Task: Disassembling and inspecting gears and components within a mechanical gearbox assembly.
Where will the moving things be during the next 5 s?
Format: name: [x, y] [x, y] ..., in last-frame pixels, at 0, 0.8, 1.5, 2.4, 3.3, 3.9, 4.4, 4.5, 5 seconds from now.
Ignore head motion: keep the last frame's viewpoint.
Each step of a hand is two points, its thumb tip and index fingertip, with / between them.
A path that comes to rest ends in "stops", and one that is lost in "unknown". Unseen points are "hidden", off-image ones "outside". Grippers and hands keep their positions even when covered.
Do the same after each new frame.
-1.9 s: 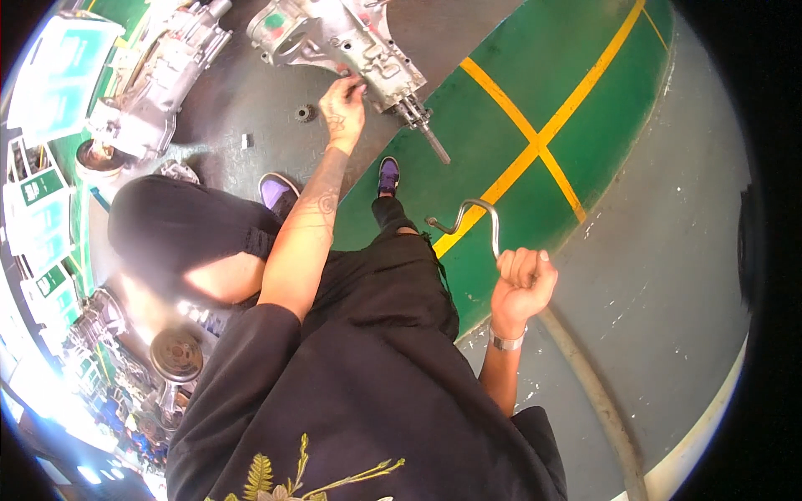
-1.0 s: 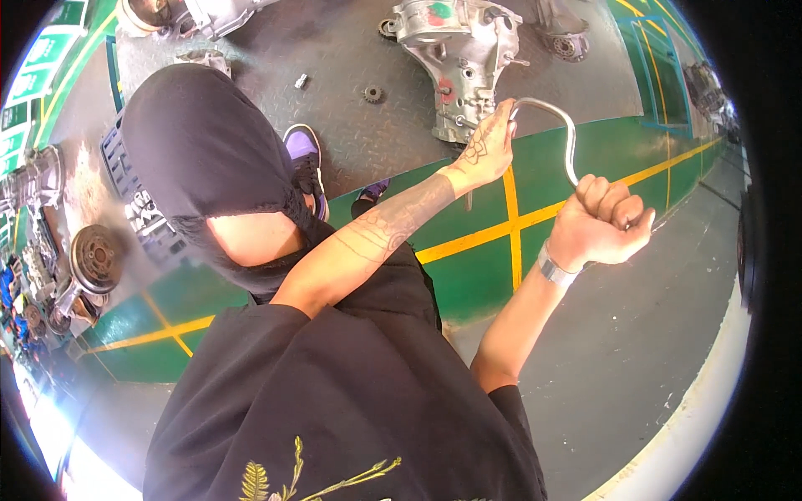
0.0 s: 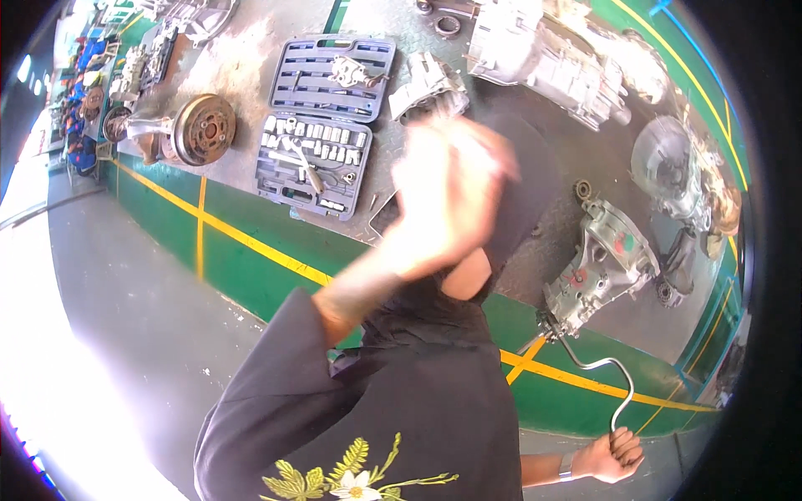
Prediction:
chrome speed handle crank wrench: [617, 363] [615, 268] [612, 342] [567, 412] [580, 396] [580, 366] [580, 331] [583, 320] [585, 321]
left hand: [481, 154]/[486, 152] [317, 115]/[308, 119] [333, 93]/[325, 95] [550, 277]/[554, 275] [551, 269]/[555, 265] [356, 114]/[359, 111] [349, 118]/[341, 119] [347, 117]/[337, 120] [365, 90]/[353, 80]
right hand: [644, 451]/[621, 462] [688, 330]/[670, 363] [651, 424]/[625, 441] [564, 474]/[541, 477] [586, 469]/[561, 474] [615, 437]/[591, 448] [636, 395]/[613, 417] [639, 386]/[616, 411] [634, 394]/[611, 413]

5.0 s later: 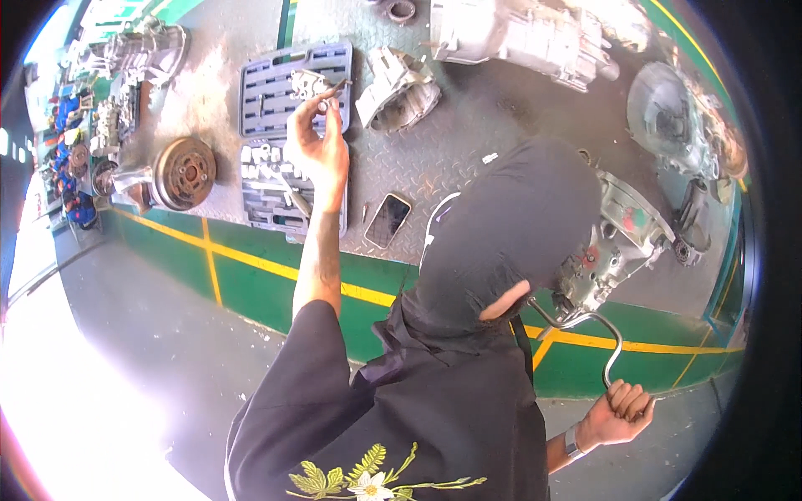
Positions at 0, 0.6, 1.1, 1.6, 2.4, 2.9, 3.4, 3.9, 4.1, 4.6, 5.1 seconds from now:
chrome speed handle crank wrench: [603, 321] [585, 395] [572, 424] [623, 414] [601, 376] [641, 338] [590, 379] [648, 335] [608, 362] [600, 336] [630, 327]
small metal bolt: [325, 100] [577, 260] [578, 252] hidden hidden hidden hidden hidden hidden hidden hidden
left hand: [334, 105]/[318, 97] [578, 265]/[580, 254] [574, 257]/[578, 253] [608, 335]/[621, 321] [590, 373]/[599, 362] [644, 325]/[641, 321] [592, 359]/[591, 355] [646, 317]/[645, 317] [597, 351]/[602, 349] [604, 361]/[614, 356] [604, 342]/[608, 339]
right hand: [653, 399]/[629, 418] [588, 453]/[564, 458] [565, 475]/[543, 477] [610, 489]/[589, 485] [672, 407]/[646, 411] [646, 427]/[622, 427] [654, 425]/[634, 421] [645, 421]/[627, 421] [651, 425]/[634, 425] [674, 402]/[654, 406] [645, 420]/[627, 416]

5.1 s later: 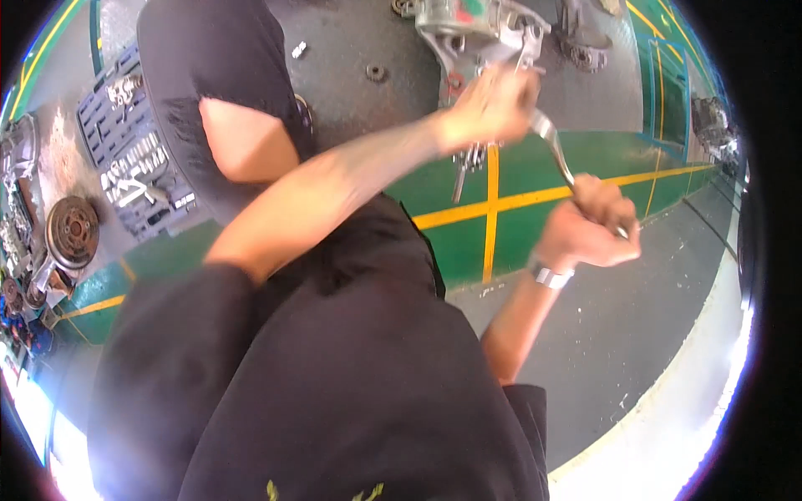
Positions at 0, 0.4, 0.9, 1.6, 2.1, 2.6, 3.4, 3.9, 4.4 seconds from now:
chrome speed handle crank wrench: [541, 123] [505, 128] [532, 254] [529, 191] [501, 148] [542, 176] [522, 232] [533, 220] [487, 194]
chrome socket: [298, 50] [298, 50] [298, 50] [298, 50] [298, 50] [352, 63] [452, 104] [454, 101] hidden
left hand: [524, 163]/[527, 157] [535, 148]/[541, 140] [442, 114]/[436, 102] [450, 125]/[463, 101] [522, 205]/[516, 189] [316, 49]/[290, 42] [432, 103]/[435, 92] [434, 100]/[435, 93] [9, 228]/[2, 201]
right hand: [636, 222]/[608, 229] [628, 176]/[595, 180] [625, 359]/[602, 365] [645, 225]/[616, 235] [647, 188]/[615, 202] [640, 315]/[604, 325] [563, 323]/[536, 330] [576, 308]/[548, 318] [581, 248]/[560, 268]

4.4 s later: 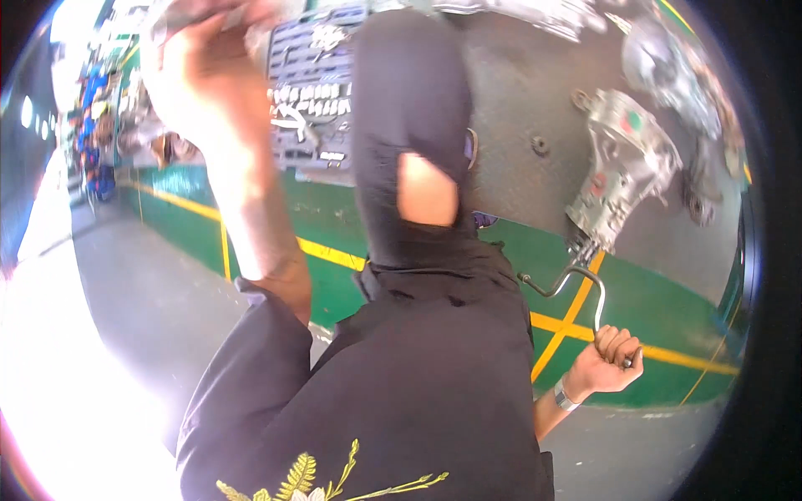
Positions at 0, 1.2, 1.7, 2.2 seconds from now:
chrome speed handle crank wrench: [589, 274] [570, 226] [576, 233] [578, 283]
chrome socket: hidden [333, 112] [339, 93] [607, 168]
left hand: [245, 22]/outside [343, 128]/[335, 122] [324, 90]/[335, 89] [602, 173]/[604, 151]
right hand: [641, 351]/[617, 365] [641, 285]/[620, 314] [641, 300]/[619, 325] [597, 343]/[567, 356]

